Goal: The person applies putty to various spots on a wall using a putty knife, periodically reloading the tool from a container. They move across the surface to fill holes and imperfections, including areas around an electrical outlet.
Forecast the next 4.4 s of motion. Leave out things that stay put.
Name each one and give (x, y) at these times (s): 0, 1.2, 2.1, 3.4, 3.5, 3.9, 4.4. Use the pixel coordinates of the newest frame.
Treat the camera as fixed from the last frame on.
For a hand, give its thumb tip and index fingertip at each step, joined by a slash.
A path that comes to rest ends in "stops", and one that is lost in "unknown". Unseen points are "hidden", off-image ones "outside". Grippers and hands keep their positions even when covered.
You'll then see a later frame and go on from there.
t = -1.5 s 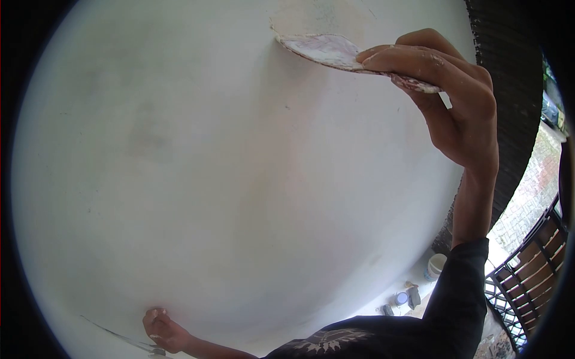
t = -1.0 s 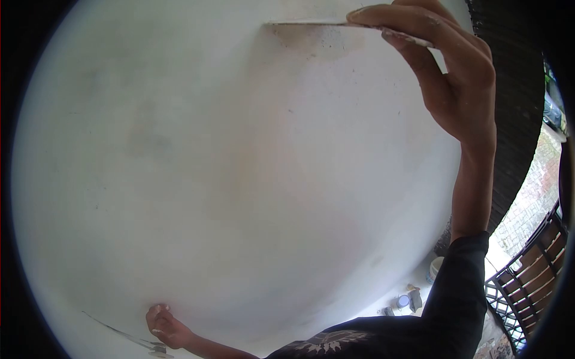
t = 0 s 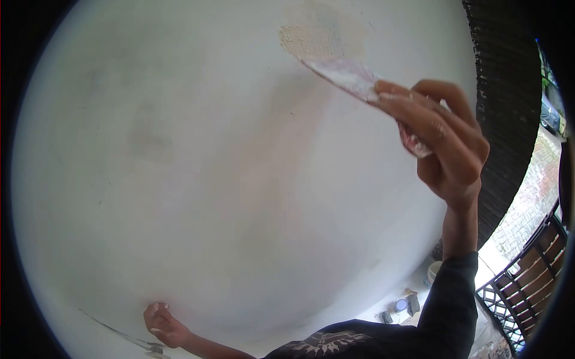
flat putty scraper blade: (361, 85) (403, 14) (344, 9) (358, 55) (348, 22) (346, 56) (332, 39)
right hand: (390, 121)/(377, 104) (447, 17)/(438, 2) outside (388, 64)/(366, 52) (387, 38)/(366, 26) (379, 64)/(359, 53) (374, 48)/(348, 40)

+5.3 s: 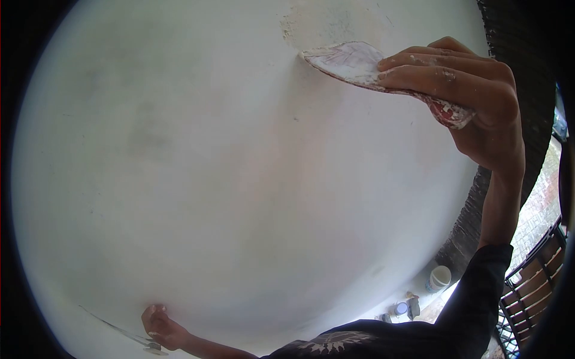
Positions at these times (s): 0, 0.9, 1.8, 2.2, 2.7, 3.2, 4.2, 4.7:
flat putty scraper blade: (370, 72) (355, 20) (364, 24) (385, 81) (369, 64) (331, 102) (193, 263) (329, 250)
left hand: (145, 332)/(147, 306) (147, 330)/(151, 303) (150, 327)/(154, 301) (149, 325)/(154, 298) (149, 336)/(155, 309) (203, 343)/(214, 323) (232, 358)/(240, 341) outside
right hand: (406, 104)/(386, 81) (399, 24)/(374, 9) (400, 44)/(378, 29) (417, 91)/(400, 78) (401, 67)/(379, 54) (377, 105)/(350, 99) (228, 297)/(207, 274) (338, 264)/(336, 259)

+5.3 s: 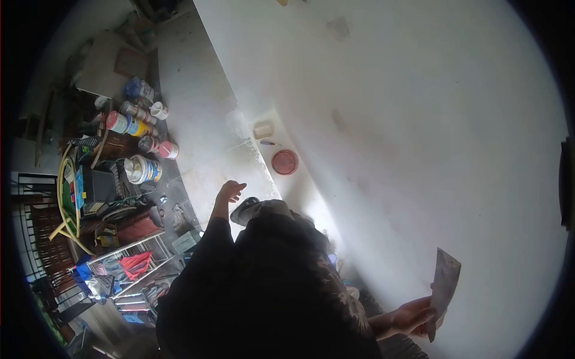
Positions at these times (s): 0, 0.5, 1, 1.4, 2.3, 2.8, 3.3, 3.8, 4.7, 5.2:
flat putty scraper blade: (444, 285) (292, 218) (257, 210) (246, 180) (267, 194) (291, 184) (295, 187) stops
left hand: (245, 185)/(241, 191) (238, 169)/(237, 166) (199, 164)/(199, 165) (181, 177)/(181, 179) (199, 149)/(202, 147) (213, 151)/(215, 154) (222, 152)/(223, 159) (226, 163)/(231, 160) (211, 103)/(214, 103) (196, 67)/(196, 71)
right hand: (429, 314)/(440, 305) (292, 229)/(295, 226) (257, 220)/(259, 217) (246, 190)/(250, 187) (267, 205)/(269, 203) (291, 194)/(293, 191) (296, 197)/(297, 195) stops

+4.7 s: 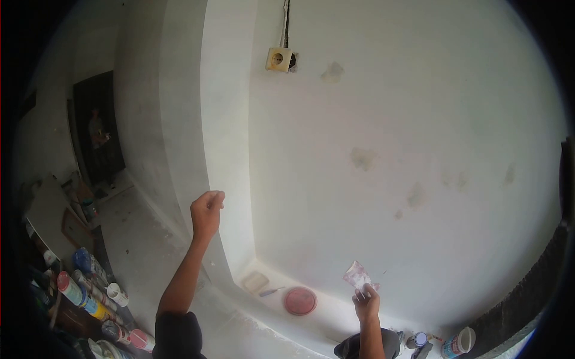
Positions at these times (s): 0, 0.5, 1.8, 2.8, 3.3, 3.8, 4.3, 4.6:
flat putty scraper blade: (358, 278) (358, 279) (293, 284) (273, 282) (286, 261) (307, 227) (398, 76) (407, 20)
left hand: (221, 194)/(223, 199) (215, 119)/(210, 130) (250, 71)/(234, 56) (248, 105)/(238, 88) unknown
right hand: (367, 287)/(365, 284) (367, 287)/(365, 287) (301, 284)/(302, 284) (278, 279)/(281, 279) unknown

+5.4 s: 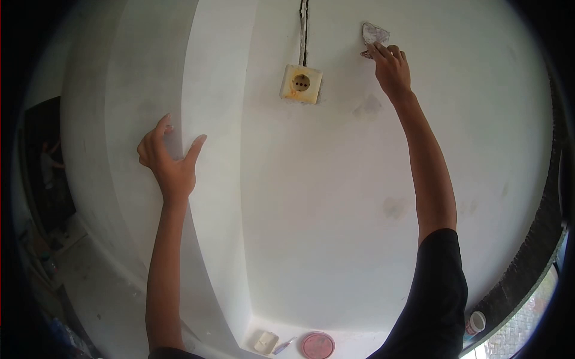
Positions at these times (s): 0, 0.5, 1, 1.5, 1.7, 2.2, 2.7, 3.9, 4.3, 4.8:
flat putty scraper blade: (375, 39) (375, 45) (376, 19) (377, 23) (380, 28) (372, 31) (371, 50) (413, 26) (399, 21) (390, 19)
right hand: (380, 57)/(370, 45) (384, 61)/(372, 53) (385, 18)/(378, 12) (384, 21)/(377, 16) (384, 21)/(377, 16) (379, 29)/(372, 24) (379, 48)/(371, 42) (427, 26)/(427, 27) (414, 13)/(411, 18) (400, 4)/(399, 7)

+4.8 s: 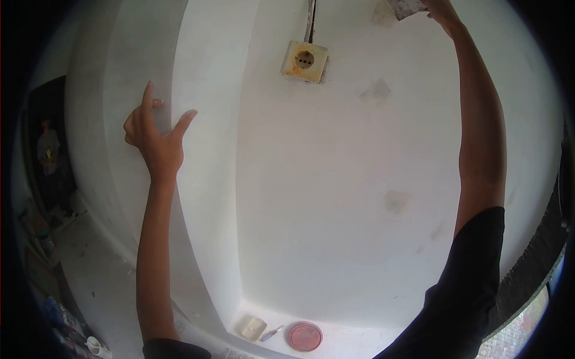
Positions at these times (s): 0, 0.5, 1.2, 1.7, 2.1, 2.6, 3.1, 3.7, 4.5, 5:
flat putty scraper blade: (408, 7) (402, 3) (394, 10) (372, 21) (406, 17) (433, 21) (406, 14) outside (376, 21) (379, 28)
right hand: outside outside (398, 1)/outside (379, 27)/(371, 21) (419, 13)/(415, 10) (448, 25)/(446, 24) (425, 11)/(422, 11) (381, 11)/outside (387, 38)/(376, 27) (387, 45)/(374, 34)

